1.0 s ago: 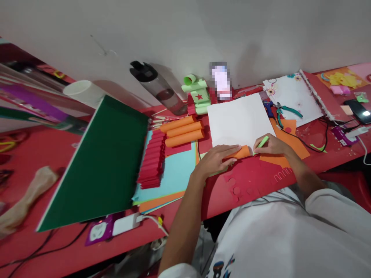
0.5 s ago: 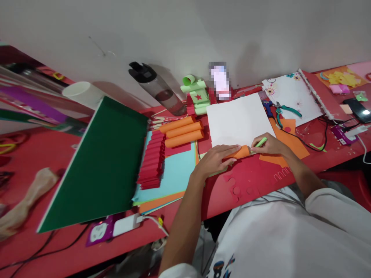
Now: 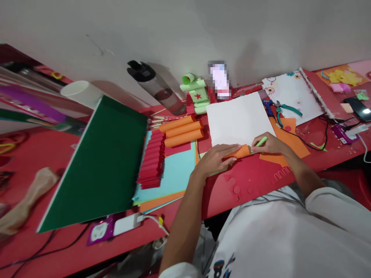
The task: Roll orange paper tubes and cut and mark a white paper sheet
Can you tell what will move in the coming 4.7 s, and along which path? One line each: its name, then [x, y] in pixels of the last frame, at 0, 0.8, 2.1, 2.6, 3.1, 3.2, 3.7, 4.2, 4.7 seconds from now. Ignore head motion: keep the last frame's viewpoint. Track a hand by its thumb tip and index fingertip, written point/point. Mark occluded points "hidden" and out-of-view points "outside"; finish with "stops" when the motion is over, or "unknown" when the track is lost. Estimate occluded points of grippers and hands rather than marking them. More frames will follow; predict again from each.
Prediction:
orange paper tube: [238, 152] [203, 133] [193, 139] stops
light green pen-shaped cutter: [261, 142] [261, 141] [261, 137] [256, 136] [224, 139] [224, 138] [226, 134] [224, 138] [222, 144]
left hand: [235, 158]/[240, 147] [206, 136]/[201, 127] [202, 155]/[208, 153] [207, 153]/[211, 152] [213, 155]/[211, 150] [215, 157]/[213, 151] [219, 159]/[214, 154] stops
right hand: [251, 150]/[253, 151] [252, 149]/[254, 149] [251, 140]/[254, 142] [246, 141]/[249, 144] [216, 146]/[220, 149] [215, 145]/[220, 148] [215, 140]/[221, 144] [215, 143]/[219, 147] [217, 150]/[217, 151]

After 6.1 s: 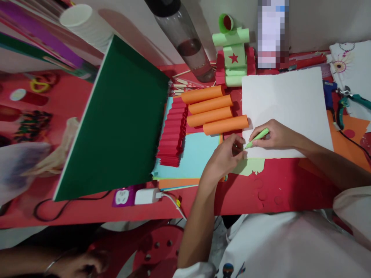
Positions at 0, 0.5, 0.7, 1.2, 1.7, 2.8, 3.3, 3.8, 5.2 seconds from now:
light green pen-shaped cutter: [257, 138] [258, 138] [261, 134] [258, 138] [265, 131] [340, 102] [361, 96] [336, 104] [290, 135]
large white sheet: [285, 112] [285, 112] [285, 112] [285, 112] [285, 112] [298, 123] [268, 86] [243, 74] [235, 79]
left hand: [245, 152]/[243, 145] [240, 153]/[241, 147] [234, 151]/[237, 145] [237, 138]/[241, 134] [245, 136]/[247, 134] [261, 132]/[256, 110] [257, 135]/[254, 129] [267, 131]/[264, 124] [259, 129]/[255, 124]
right hand: [253, 144]/[250, 145] [253, 145]/[251, 145] [253, 140]/[253, 141] [253, 145]/[252, 145] [258, 137]/[258, 139] [328, 103]/[323, 101] [345, 97]/[344, 91] [330, 100]/[315, 100] [285, 136]/[283, 134]

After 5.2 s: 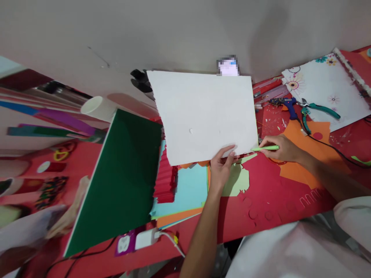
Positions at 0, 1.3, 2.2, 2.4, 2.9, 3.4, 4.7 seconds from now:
light green pen-shaped cutter: [266, 148] [266, 144] [266, 143] [266, 140] [266, 139] [266, 139] [265, 134]
right hand: [261, 151]/[261, 149] [261, 147]/[260, 145] [262, 145]/[259, 144] [262, 143]/[259, 141] [262, 141]/[260, 139] [261, 141]/[259, 139] [262, 136]/[260, 135]

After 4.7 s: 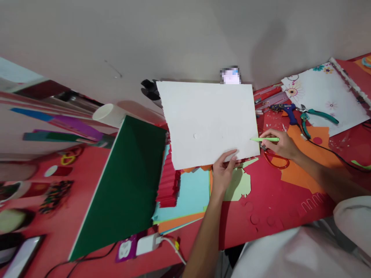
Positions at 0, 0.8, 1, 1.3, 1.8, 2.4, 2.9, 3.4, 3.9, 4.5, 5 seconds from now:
light green pen-shaped cutter: [265, 139] [266, 131] [266, 132] [266, 134] [266, 131] [266, 131] [265, 128] [266, 129] [265, 123] stops
right hand: [263, 140]/[261, 139] [262, 134]/[263, 132] [262, 134]/[262, 132] [262, 135]/[262, 133] [262, 134]/[262, 132] [263, 132]/[263, 131] [262, 130]/[262, 128] [262, 130]/[263, 129] [262, 125]/[262, 123] [262, 125]/[261, 124] [262, 122]/[261, 121]

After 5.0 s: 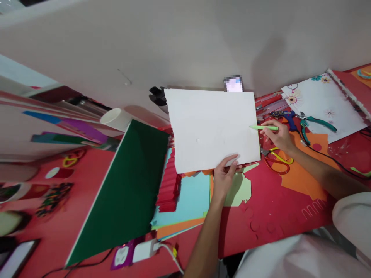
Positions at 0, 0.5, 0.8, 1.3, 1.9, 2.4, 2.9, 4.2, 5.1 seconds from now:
light green pen-shaped cutter: [265, 127] [265, 129] [264, 127] [265, 130] [275, 127] [275, 143] [271, 149] [274, 146] [295, 124]
large white sheet: [214, 129] [214, 129] [214, 129] [214, 129] [225, 128] [227, 131] [229, 138] [230, 138] [215, 107]
left hand: [238, 160]/[238, 155] [238, 160]/[238, 156] [238, 160]/[238, 156] [238, 160]/[238, 156] [232, 165]/[236, 162] [218, 171]/[219, 165] [218, 171]/[219, 166] [217, 171]/[219, 166] [220, 166]/[215, 159]
right hand: [263, 128]/[262, 127] [262, 129]/[262, 128] [263, 129]/[261, 127] [263, 130]/[262, 129] [272, 128]/[272, 127] [266, 148]/[269, 147] [264, 157]/[264, 155] [265, 151]/[263, 151] [280, 121]/[278, 114]

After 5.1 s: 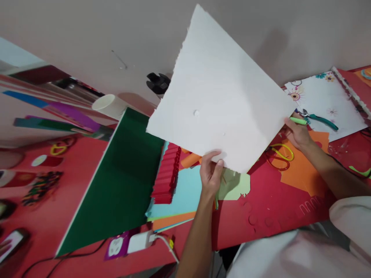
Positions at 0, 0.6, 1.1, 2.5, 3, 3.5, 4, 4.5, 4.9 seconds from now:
light green pen-shaped cutter: [298, 120] [324, 111] [301, 117] [295, 138] [289, 131] [297, 120] [288, 124] [285, 125] [289, 120]
large white sheet: [217, 99] [270, 50] [218, 113] [162, 121] [158, 121] [162, 122] stops
left hand: [220, 160]/[215, 153] [233, 161]/[237, 160] [213, 177]/[224, 168] [210, 156]/[214, 156] [210, 155]/[212, 155] [211, 155]/[215, 155] stops
right hand: [284, 117]/[281, 110] [312, 101]/[306, 105] [287, 115]/[283, 106] [291, 140]/[291, 143] [283, 136]/[283, 138] [285, 124]/[283, 128] [280, 129]/[283, 136] [277, 129]/[282, 138] [278, 123]/[280, 131]

